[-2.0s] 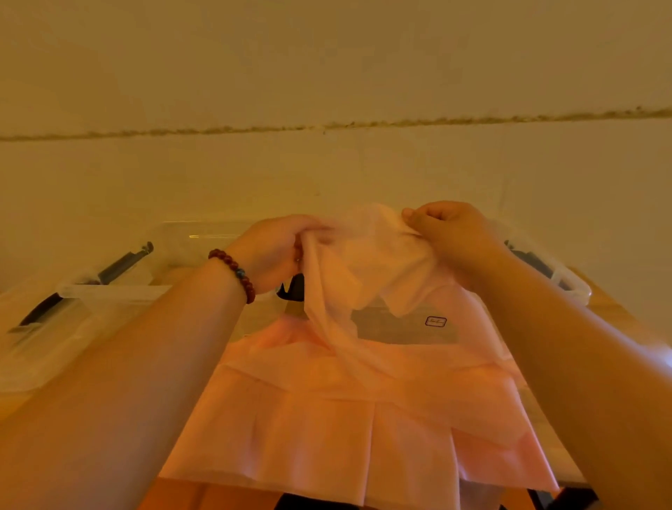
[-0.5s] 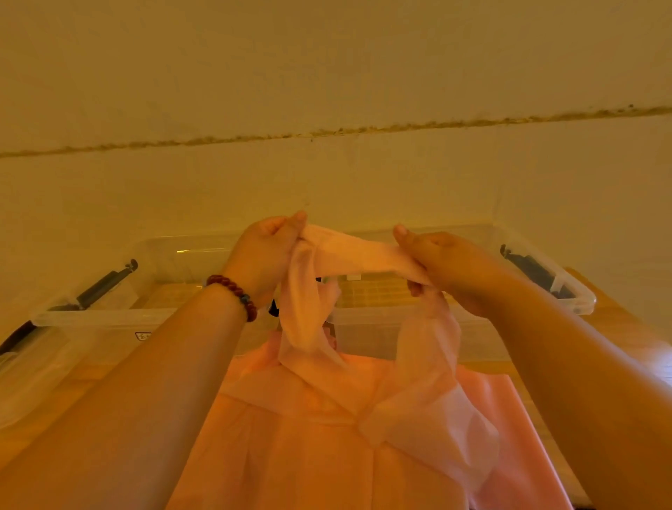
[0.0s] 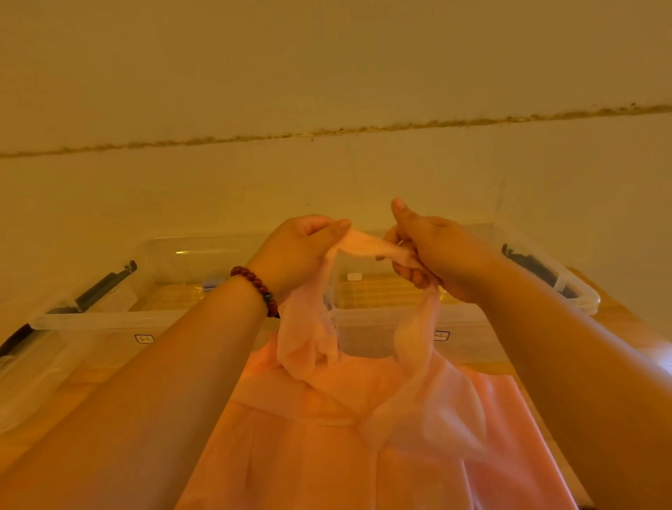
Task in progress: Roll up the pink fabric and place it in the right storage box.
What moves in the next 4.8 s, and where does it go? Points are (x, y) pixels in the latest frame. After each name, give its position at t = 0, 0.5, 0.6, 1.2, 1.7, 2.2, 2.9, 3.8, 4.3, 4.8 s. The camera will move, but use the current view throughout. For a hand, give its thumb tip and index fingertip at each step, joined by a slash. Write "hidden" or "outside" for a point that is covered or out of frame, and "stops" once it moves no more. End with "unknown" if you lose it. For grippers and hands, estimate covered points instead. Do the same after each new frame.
long pink fabric strip: (362, 245) (346, 234) (350, 222) (323, 291) (336, 295) (370, 265) (375, 278) (335, 318) (358, 298) (365, 295)
left hand: (348, 211)/(351, 241) (268, 203)/(291, 217) (280, 209)/(299, 219) (366, 220)/(367, 246) (293, 191)/(312, 198) (286, 202)/(295, 203) (323, 230)/(328, 230) (347, 238)/(357, 231) (362, 255)/(363, 263) (352, 216)/(366, 221)
right hand: (388, 198)/(377, 256) (390, 233)/(388, 260) (400, 213)/(395, 237) (372, 181)/(364, 219) (361, 314)/(363, 304) (380, 170)/(376, 175) (379, 214)/(358, 197) (357, 229)/(351, 239) (396, 226)/(387, 210) (418, 202)/(393, 240)

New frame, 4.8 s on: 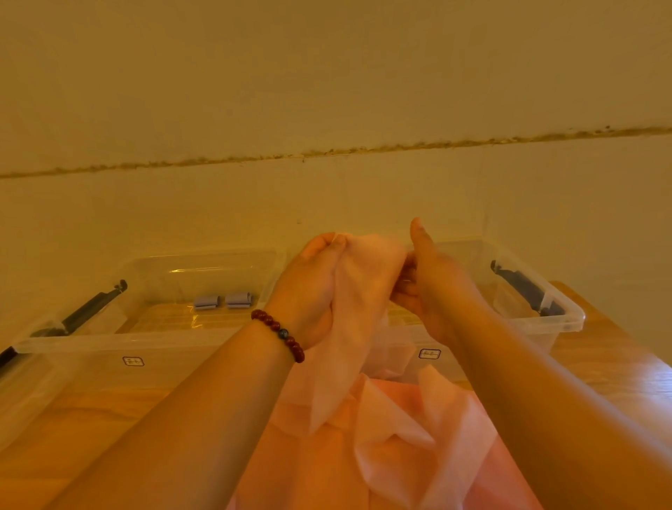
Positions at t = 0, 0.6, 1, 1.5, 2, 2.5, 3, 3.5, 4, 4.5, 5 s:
long pink fabric strip: (355, 315) (351, 318) (372, 322) (360, 342) (361, 370) (365, 385) (362, 372) (389, 353) (392, 386) (378, 369) (417, 355)
left hand: (341, 237)/(355, 242) (324, 226)/(341, 234) (351, 272)/(328, 249) (316, 273)/(311, 253) (328, 309)/(305, 315) (346, 341)/(350, 340) (349, 329)/(349, 335) (331, 304)/(339, 310) (345, 330)/(306, 318) (349, 316)/(362, 315) (341, 295)/(353, 297)
right hand: (405, 223)/(382, 260) (392, 237)/(361, 288) (381, 250)/(374, 241) (389, 277)/(396, 258) (418, 283)/(418, 278) (396, 328)/(391, 362) (412, 333)/(403, 335) (442, 294)/(437, 282) (441, 311)/(460, 312) (417, 333)/(408, 335) (424, 265)/(420, 287)

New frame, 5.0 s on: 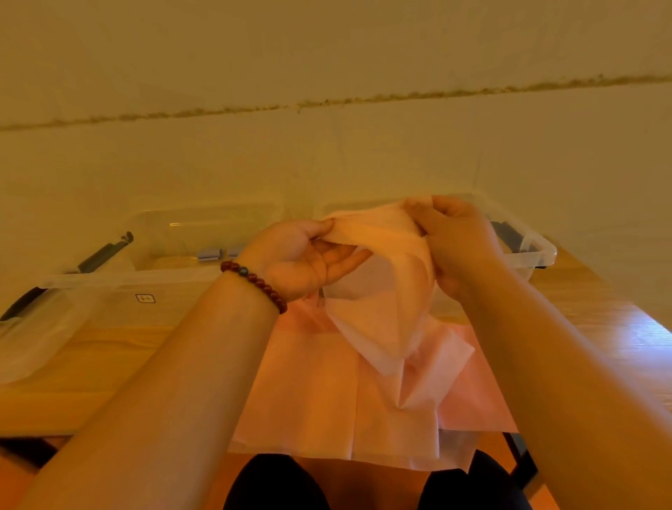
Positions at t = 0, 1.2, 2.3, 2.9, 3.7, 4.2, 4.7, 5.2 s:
long pink fabric strip: (399, 279) (368, 278) (365, 287) (361, 319) (354, 273) (386, 275) (375, 275) (373, 289)
left hand: (332, 229)/(343, 228) (334, 216)/(340, 235) (342, 246)/(321, 218) (351, 285)/(340, 291) (305, 198)/(324, 202) (338, 231)/(348, 249) (334, 226)/(345, 232) (334, 245)/(307, 202)
right hand: (408, 199)/(403, 218) (421, 194)/(402, 201) (400, 233)/(417, 212) (370, 297)/(374, 293) (397, 204)/(389, 220) (390, 210)/(383, 183) (405, 216)/(400, 204) (400, 241)/(420, 209)

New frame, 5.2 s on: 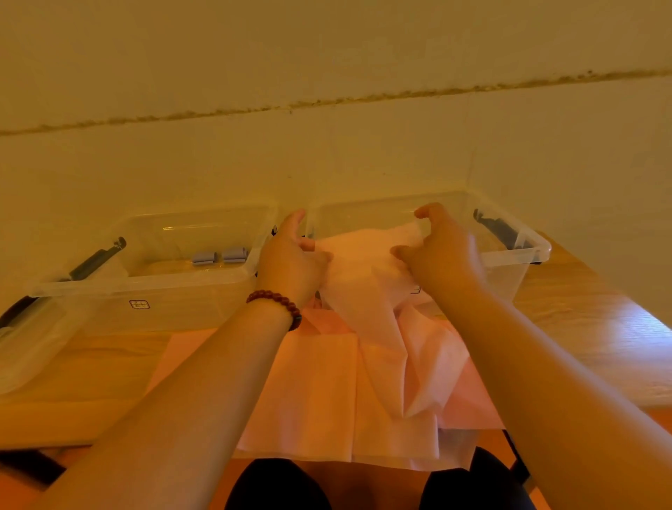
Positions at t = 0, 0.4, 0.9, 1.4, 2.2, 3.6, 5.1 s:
long pink fabric strip: (370, 289) (367, 309) (371, 287) (378, 303) (380, 301) (375, 325) (370, 317)
left hand: (329, 246)/(301, 203) (321, 259)/(294, 257) (327, 235)/(336, 238) (334, 240)/(322, 264) (361, 283)/(361, 258) (343, 297)/(341, 301) (324, 333)/(308, 305)
right hand: (395, 241)/(414, 208) (409, 252)/(427, 257) (389, 245)/(384, 219) (413, 241)/(417, 260) (419, 238)/(404, 256) (400, 283)/(407, 289) (416, 330)/(426, 290)

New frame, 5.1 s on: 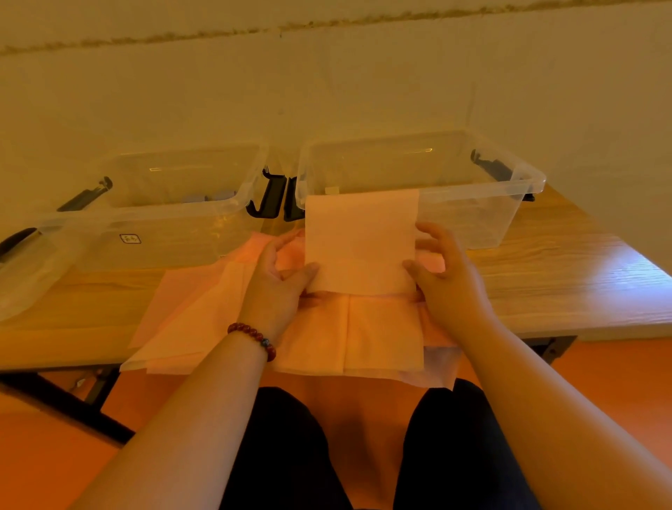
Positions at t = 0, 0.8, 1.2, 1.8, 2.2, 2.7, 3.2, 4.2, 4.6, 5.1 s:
long pink fabric strip: (361, 244) (361, 239) (361, 237) (364, 237) (363, 236) (362, 234) (360, 234) (362, 232) (371, 230) (375, 232)
left hand: (316, 260)/(300, 231) (323, 283)/(326, 268) (317, 268)/(322, 273) (314, 273)/(309, 270) (318, 278)/(319, 266) (315, 271)/(317, 272) (315, 275)/(320, 267) (314, 259)/(319, 255) (322, 261)/(330, 260) (329, 255)/(334, 253)
right hand: (407, 257)/(418, 217) (415, 281)/(401, 266) (405, 265)/(406, 270) (408, 268)/(421, 264) (401, 274)/(403, 268) (401, 263)/(401, 268) (404, 263)/(404, 269) (404, 257)/(403, 258) (418, 248)/(415, 257) (424, 246)/(426, 246)

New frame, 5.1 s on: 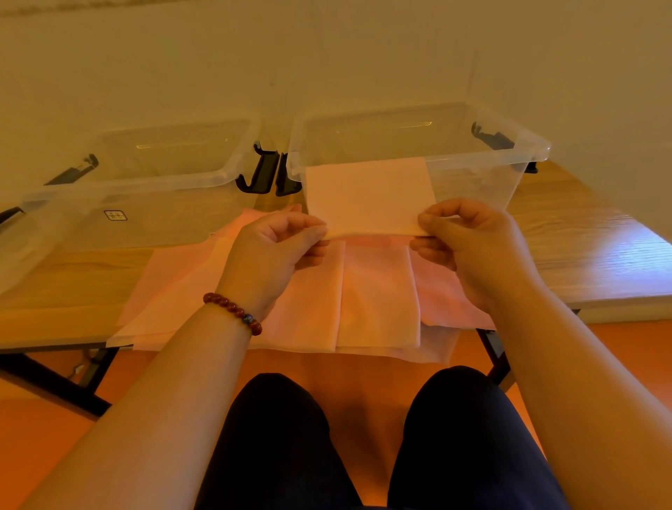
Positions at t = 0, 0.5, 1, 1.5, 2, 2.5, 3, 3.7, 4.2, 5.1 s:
left hand: (321, 225)/(326, 222) (315, 226)/(323, 226) (317, 225)/(321, 222) (310, 221)/(318, 218) (313, 222)/(320, 217) (312, 215)/(314, 208) (315, 223)/(322, 220) (317, 223)/(327, 217) (323, 223)/(337, 211) (316, 226)/(322, 216)
right hand: (421, 215)/(423, 214) (427, 210)/(421, 216) (424, 215)/(422, 214) (427, 210)/(424, 208) (428, 210)/(424, 212) (422, 216)/(422, 212) (430, 209)/(427, 206) (434, 210)/(429, 209) (434, 221)/(432, 211) (422, 217)/(421, 217)

